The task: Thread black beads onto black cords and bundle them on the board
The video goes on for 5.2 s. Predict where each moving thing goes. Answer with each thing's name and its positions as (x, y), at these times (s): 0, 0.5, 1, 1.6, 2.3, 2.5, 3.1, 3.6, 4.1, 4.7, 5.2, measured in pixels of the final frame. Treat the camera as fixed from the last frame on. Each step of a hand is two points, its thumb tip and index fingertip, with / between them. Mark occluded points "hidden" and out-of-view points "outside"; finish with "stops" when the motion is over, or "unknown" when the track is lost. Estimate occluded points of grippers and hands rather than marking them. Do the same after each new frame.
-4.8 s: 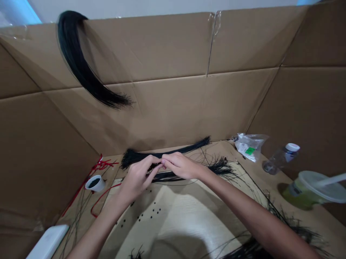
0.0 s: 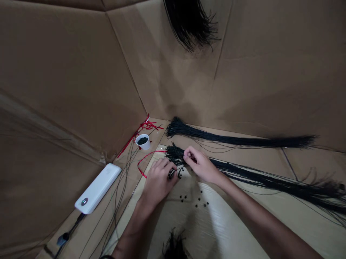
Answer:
left hand: (175, 171)/(177, 172) (176, 164)/(176, 165) (178, 169)/(179, 171) (175, 162)/(176, 163) (171, 166)/(173, 166) (171, 165)/(172, 166) (171, 164)/(171, 164) (172, 169)/(172, 172) (169, 161)/(168, 161) (168, 167)/(169, 169) (168, 163)/(168, 162)
right hand: (184, 156)/(185, 159) (181, 160)/(181, 165) (185, 156)/(185, 160) (181, 162)/(182, 167) (186, 152)/(188, 158) (185, 153)/(185, 158) (183, 155)/(184, 161) (185, 152)/(186, 157) (181, 159)/(182, 165) (182, 155)/(183, 161) (180, 157)/(180, 162)

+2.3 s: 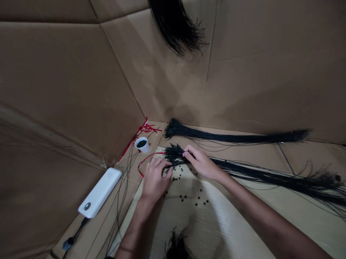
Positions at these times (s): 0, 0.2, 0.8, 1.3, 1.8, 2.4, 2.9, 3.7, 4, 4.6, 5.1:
left hand: (171, 167)/(172, 167) (170, 166)/(171, 167) (170, 165)/(170, 165) (171, 169)/(171, 173) (168, 162)/(167, 162) (168, 168)/(168, 170) (167, 164)/(167, 163) (169, 166)/(168, 166) (168, 168)/(169, 167) (169, 172)/(171, 172) (171, 171)/(173, 171)
right hand: (184, 152)/(186, 158) (183, 153)/(183, 158) (181, 156)/(183, 161) (183, 153)/(184, 158) (179, 159)/(180, 165) (180, 156)/(182, 161) (179, 158)/(179, 163) (177, 162)/(177, 166) stops

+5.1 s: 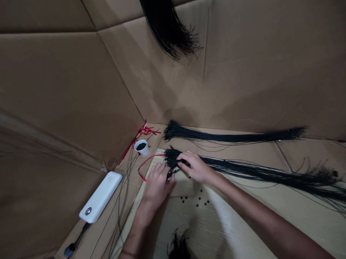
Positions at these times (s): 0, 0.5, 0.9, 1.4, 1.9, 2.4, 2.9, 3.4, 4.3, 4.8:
left hand: (171, 173)/(173, 173) (170, 167)/(169, 162) (173, 166)/(175, 164) (165, 165)/(167, 165) (165, 165)/(168, 166) (172, 169)/(174, 170) (171, 167)/(171, 169) (170, 165)/(172, 161) (168, 163)/(169, 159) (171, 164)/(172, 165)
right hand: (178, 164)/(177, 165) (180, 159)/(181, 163) (181, 157)/(181, 161) (184, 165)/(181, 166) (183, 160)/(180, 161) (185, 155)/(183, 157) (182, 163)/(183, 166) (185, 153)/(184, 155) (183, 157)/(183, 159) (182, 156)/(183, 158)

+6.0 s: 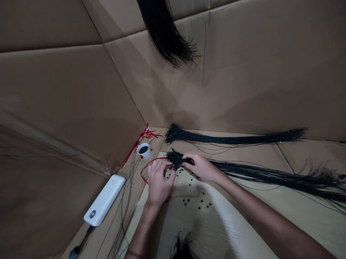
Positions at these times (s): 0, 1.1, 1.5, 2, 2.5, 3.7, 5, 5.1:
small bunch of black cords: hidden (241, 168) (251, 168) (265, 168) (294, 157) outside hidden hidden
left hand: (172, 169)/(173, 168) (171, 169)/(173, 167) (189, 157)/(192, 153) (216, 145)/(216, 145) (267, 124)/(248, 122) (182, 257)/(179, 256) (177, 191)/(180, 193) (170, 174)/(174, 175)
right hand: (183, 163)/(182, 164) (182, 163)/(181, 168) (188, 159)/(183, 162) (199, 154)/(207, 136) (237, 140)/(237, 148) outside (320, 248)/(305, 237) (227, 197)/(226, 203)

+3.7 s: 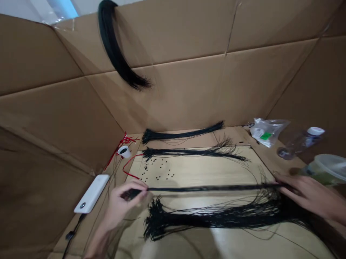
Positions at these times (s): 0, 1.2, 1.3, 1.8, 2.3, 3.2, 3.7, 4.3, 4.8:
left hand: (145, 190)/(144, 191) (147, 170)/(150, 171) (144, 163)/(147, 164) (147, 161)/(148, 161) (143, 156)/(143, 153) (146, 151)/(146, 152) (148, 153)/(151, 150) (153, 156)/(154, 153) (152, 151)/(153, 153)
right hand: (274, 184)/(277, 185) (203, 168)/(200, 166) (173, 162)/(173, 166) (155, 156)/(151, 156) (150, 154)/(152, 157) (150, 151)/(151, 155) (154, 140)/(158, 146) (152, 146)/(155, 149) (152, 146)/(154, 149)

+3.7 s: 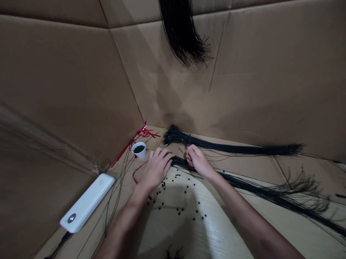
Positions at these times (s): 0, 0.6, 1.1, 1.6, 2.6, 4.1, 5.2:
left hand: (172, 160)/(177, 157) (177, 166)/(180, 163) (180, 162)/(180, 163) (176, 162)/(175, 161) (168, 168)/(165, 169) (177, 154)/(178, 155) (172, 153)/(173, 151)
right hand: (186, 145)/(188, 154) (181, 153)/(182, 157) (181, 153)/(183, 157) (182, 152)/(183, 157) (183, 151)/(183, 159) (181, 151)/(181, 159) (182, 155)/(182, 160)

